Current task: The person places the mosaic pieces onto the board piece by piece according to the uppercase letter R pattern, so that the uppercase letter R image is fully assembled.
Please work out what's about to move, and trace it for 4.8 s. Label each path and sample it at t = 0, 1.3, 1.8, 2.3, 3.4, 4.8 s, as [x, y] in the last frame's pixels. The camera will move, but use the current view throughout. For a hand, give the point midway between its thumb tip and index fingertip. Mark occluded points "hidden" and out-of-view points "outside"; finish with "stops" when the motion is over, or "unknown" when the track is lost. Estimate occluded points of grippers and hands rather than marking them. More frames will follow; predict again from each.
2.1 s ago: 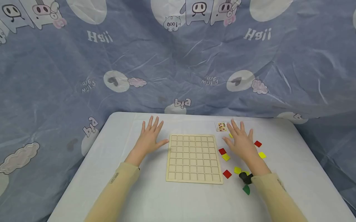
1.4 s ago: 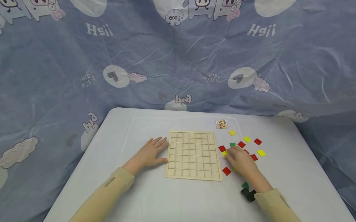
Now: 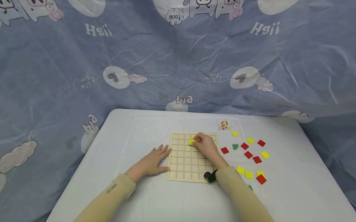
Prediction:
red square tile: [225, 150] [225, 150] [224, 151] [222, 145] [194, 141] [194, 142]
right hand: [197, 142] [222, 141] [227, 152] [226, 146] [199, 141] [255, 141]

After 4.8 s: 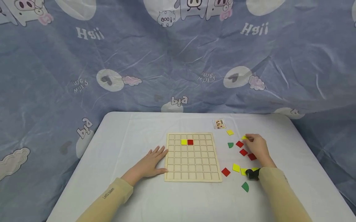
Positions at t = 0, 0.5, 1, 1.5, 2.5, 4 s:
yellow square tile: [245, 138] [243, 140] [239, 136] [206, 139] [197, 142] [196, 142]
right hand: [249, 138] [248, 142] [242, 136] [211, 137] [203, 141] [231, 149]

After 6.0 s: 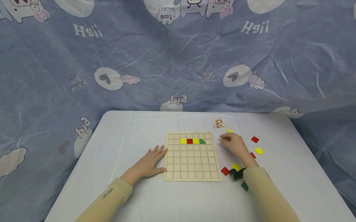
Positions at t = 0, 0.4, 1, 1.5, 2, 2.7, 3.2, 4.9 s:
red square tile: [238, 144] [238, 144] [234, 143] [214, 142] [204, 147] stops
green quarter-circle tile: [245, 186] [245, 186] [245, 186] [245, 186] [245, 186] [245, 186] [245, 186] [210, 154]
right hand: [224, 140] [244, 144] [237, 144] [218, 142] [208, 145] [212, 144] [236, 163] [216, 154]

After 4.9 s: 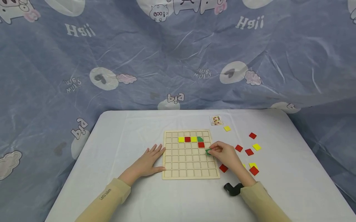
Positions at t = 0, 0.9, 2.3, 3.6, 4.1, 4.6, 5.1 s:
green quarter-circle tile: [208, 152] [201, 150] stops
yellow square tile: [234, 164] [234, 164] [234, 163] [196, 150] stops
right hand: [213, 151] [206, 150] [235, 165] [200, 149] [198, 150] [213, 145] [240, 146]

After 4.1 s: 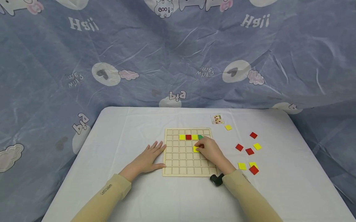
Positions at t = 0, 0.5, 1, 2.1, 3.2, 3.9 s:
red square tile: [239, 147] [239, 147] [239, 147] [210, 144] [189, 149] [189, 149]
right hand: [199, 148] [214, 143] [241, 145] [215, 144] [193, 149] [233, 154]

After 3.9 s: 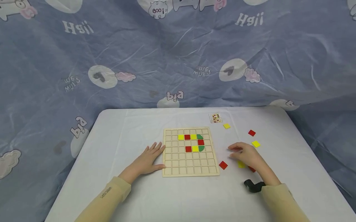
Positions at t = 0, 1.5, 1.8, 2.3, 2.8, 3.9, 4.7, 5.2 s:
yellow square tile: [241, 164] [195, 148] [184, 149] stops
red square tile: [223, 165] [223, 165] [223, 165] [223, 165] hidden [222, 164] [201, 146] [184, 142]
right hand: [232, 153] [198, 149] [188, 148] [185, 149] [198, 148] [225, 166] [205, 147] [188, 141]

